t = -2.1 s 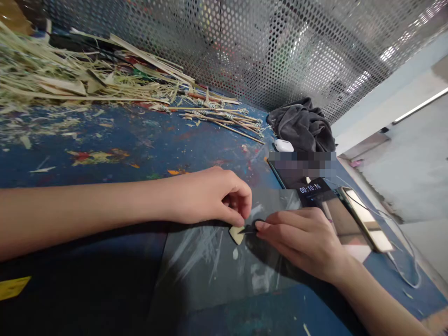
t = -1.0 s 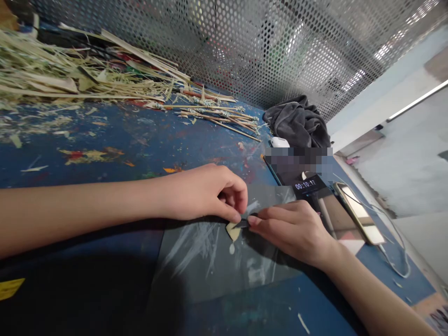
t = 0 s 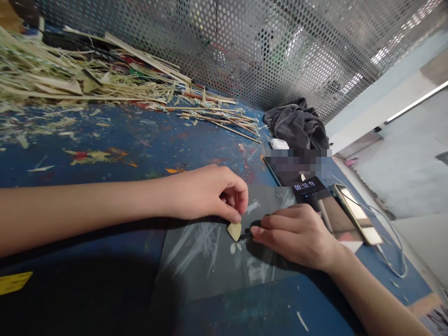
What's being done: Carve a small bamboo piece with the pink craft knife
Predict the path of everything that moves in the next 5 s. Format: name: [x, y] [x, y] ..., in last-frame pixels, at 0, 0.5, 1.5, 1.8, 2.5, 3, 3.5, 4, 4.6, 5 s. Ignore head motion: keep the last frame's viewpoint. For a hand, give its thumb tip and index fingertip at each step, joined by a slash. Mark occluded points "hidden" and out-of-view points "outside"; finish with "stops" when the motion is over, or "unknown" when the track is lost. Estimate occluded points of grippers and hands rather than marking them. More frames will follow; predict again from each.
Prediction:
small pale bamboo piece: [234, 231] [239, 213] [237, 218] [237, 217] [237, 217] [244, 207] [242, 201] [242, 212] [247, 206] [242, 208]
pink craft knife: [249, 231] [254, 224] [244, 218] [243, 220] [247, 220] [263, 208] [271, 198] [268, 199] [258, 214] [251, 208]
left hand: [242, 221]/[239, 221] [244, 202]/[236, 199] [238, 210]/[236, 206] [239, 209]/[236, 205] [241, 211]/[236, 205] [245, 198]/[245, 199] [248, 192]/[248, 190] [236, 210]/[257, 211] [247, 200]/[246, 202] [242, 201]/[242, 203]
right hand: [255, 237]/[260, 241] [262, 224]/[263, 231] [256, 224]/[252, 223] [256, 226]/[252, 227] [255, 226]/[256, 229] [268, 212]/[269, 217] [277, 204]/[275, 205] [273, 207]/[274, 207] [264, 218]/[260, 218] [259, 211]/[258, 218]

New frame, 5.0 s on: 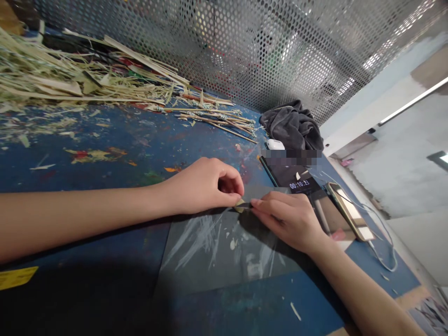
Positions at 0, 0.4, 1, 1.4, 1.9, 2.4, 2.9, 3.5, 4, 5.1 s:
small pale bamboo piece: [239, 205] [234, 211] stops
pink craft knife: [248, 205] [244, 208] [244, 207] [243, 216] [241, 208] [241, 216] [239, 213] [239, 214] [245, 215] [246, 209]
right hand: [255, 208]/[255, 216] [250, 212]/[254, 220] [254, 211]/[252, 212] [253, 220]/[251, 220] [249, 212]/[250, 214] [251, 221]/[247, 219] [250, 218]/[248, 218] [253, 224]/[246, 218] [254, 219]/[252, 222] [255, 215]/[254, 219]

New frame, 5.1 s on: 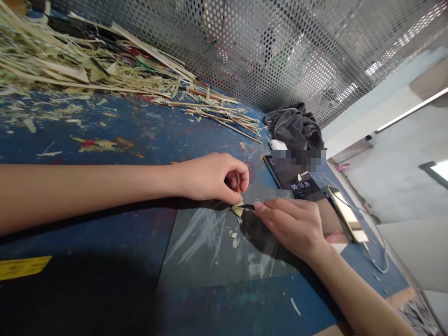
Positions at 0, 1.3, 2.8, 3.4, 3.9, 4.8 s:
pink craft knife: [250, 206] [245, 207] [244, 216] [248, 207] [252, 209] [247, 216]
right hand: [259, 212]/[257, 216] [256, 214]/[252, 212] [253, 220]/[251, 222] [257, 210]/[253, 212] [260, 213]/[258, 215] [256, 219]/[258, 223]

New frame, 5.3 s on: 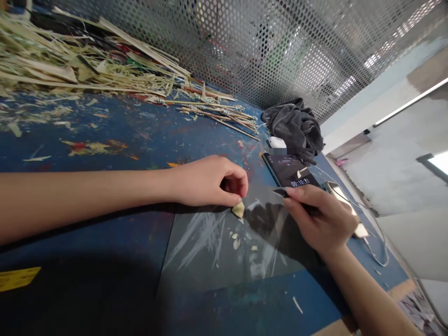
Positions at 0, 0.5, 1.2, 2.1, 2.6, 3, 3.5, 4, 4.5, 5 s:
small pale bamboo piece: [238, 210] [260, 198] hidden hidden hidden hidden hidden hidden [253, 180] [242, 203]
pink craft knife: [282, 192] [269, 202] [260, 181] [259, 170] [257, 174] [256, 177] [254, 181] [256, 185] [253, 166] [257, 191]
gray sandpaper sheet: [230, 240] [230, 240] [230, 240] [257, 213] [228, 213] stops
left hand: [240, 201]/[239, 201] [259, 190]/[254, 191] [220, 220]/[233, 184] [276, 257]/[286, 230] unknown
right hand: [286, 196]/[287, 199] [266, 202]/[267, 204] [266, 188]/[264, 186] [258, 182]/[262, 173] unknown

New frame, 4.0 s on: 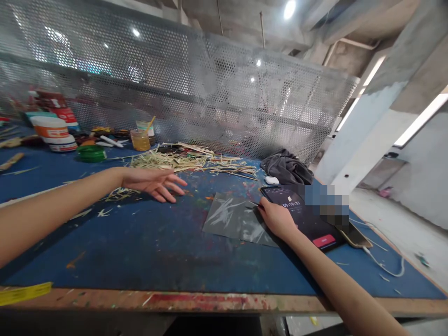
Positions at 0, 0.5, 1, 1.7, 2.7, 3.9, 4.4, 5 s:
small pale bamboo piece: hidden [249, 199] [241, 206] [239, 202] [234, 215] stops
pink craft knife: [257, 205] [248, 191] [246, 199] [251, 203] [240, 215] stops
left hand: [177, 169]/[180, 180] [232, 184]/[231, 191] [243, 217]/[246, 208] [240, 200]/[241, 204] [235, 215]/[234, 217] stops
right hand: [260, 207]/[261, 209] [252, 202]/[250, 202] [246, 212]/[241, 210] [251, 204]/[249, 210] [241, 214]/[248, 222] stops

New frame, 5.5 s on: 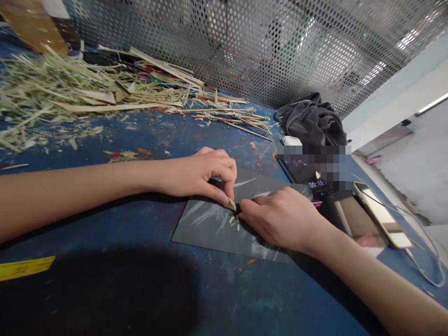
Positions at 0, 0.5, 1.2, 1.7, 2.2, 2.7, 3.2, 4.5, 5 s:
small pale bamboo piece: [232, 204] [233, 201] [228, 205] [228, 208] [231, 208] [231, 207] [228, 208] [225, 213] [231, 180]
pink craft knife: [238, 207] [246, 207] [243, 208] [236, 211] [238, 206] [237, 209] [238, 206] [239, 209] [254, 194]
left hand: [234, 207]/[228, 205] [230, 195]/[235, 202] [230, 206]/[231, 205] [227, 210]/[227, 207] [231, 208]/[229, 210] [230, 207]/[230, 209] [227, 205]/[230, 209] [219, 223]/[235, 209] [232, 188]/[235, 185]
right hand: [245, 215]/[254, 220] [250, 209]/[260, 220] [250, 208]/[259, 220] [240, 211]/[251, 220] [240, 208]/[251, 216] [242, 211]/[251, 217] [241, 210]/[250, 215] [243, 211]/[256, 220] [257, 195]/[263, 212]

